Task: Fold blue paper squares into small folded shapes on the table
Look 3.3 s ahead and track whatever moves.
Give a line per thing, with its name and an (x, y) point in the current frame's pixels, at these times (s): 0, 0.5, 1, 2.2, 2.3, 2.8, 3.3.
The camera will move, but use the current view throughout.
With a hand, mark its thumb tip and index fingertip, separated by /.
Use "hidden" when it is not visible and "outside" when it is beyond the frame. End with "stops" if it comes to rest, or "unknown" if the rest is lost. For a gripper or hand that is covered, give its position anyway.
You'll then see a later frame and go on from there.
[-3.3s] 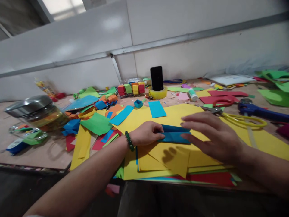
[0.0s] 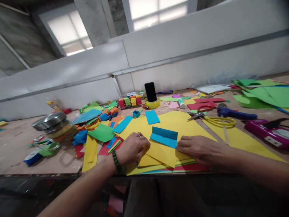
folded blue paper: (164, 137) (164, 137) (164, 137) (161, 128) (161, 126) (161, 133) (157, 130)
right hand: (186, 151)/(183, 157) (178, 149)/(171, 153) (178, 149)/(178, 153) (167, 121)/(164, 123) (167, 123)/(165, 121) (165, 122)/(162, 122) (157, 125)/(160, 126)

